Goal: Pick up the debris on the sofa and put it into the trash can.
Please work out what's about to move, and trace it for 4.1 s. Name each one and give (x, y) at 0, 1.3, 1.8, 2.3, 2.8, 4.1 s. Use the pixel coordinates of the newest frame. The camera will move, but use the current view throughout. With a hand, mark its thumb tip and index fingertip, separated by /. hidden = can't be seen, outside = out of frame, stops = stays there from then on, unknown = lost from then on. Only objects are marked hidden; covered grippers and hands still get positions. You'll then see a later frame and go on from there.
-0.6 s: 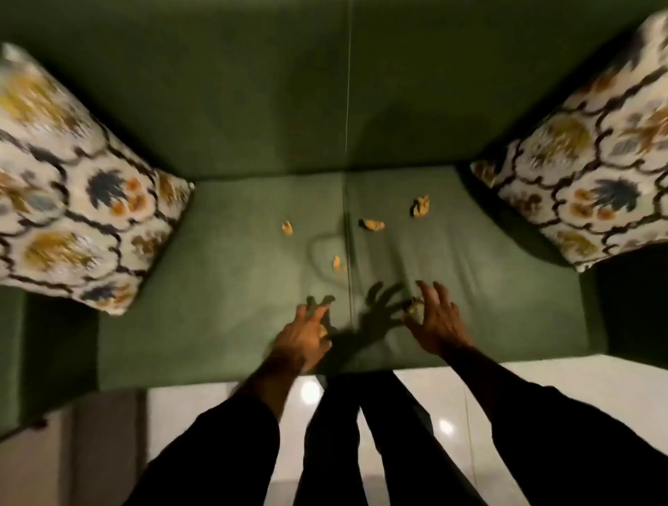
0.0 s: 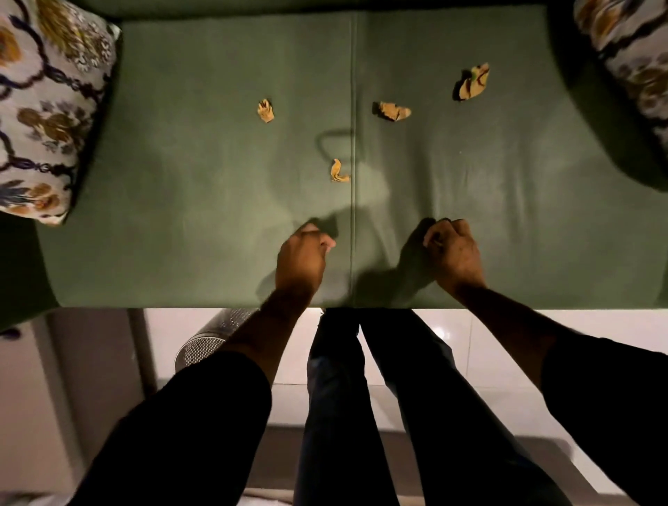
left hand: (324, 244)/(329, 244) (200, 388)/(207, 379) (224, 373)/(231, 363) (274, 132)/(270, 100) (276, 142)/(290, 130) (182, 389)/(167, 380)
right hand: (433, 246)/(427, 244) (214, 385)/(206, 372) (250, 347)/(240, 325) (369, 133)/(380, 91) (472, 91)/(471, 75) (207, 405)/(219, 372)

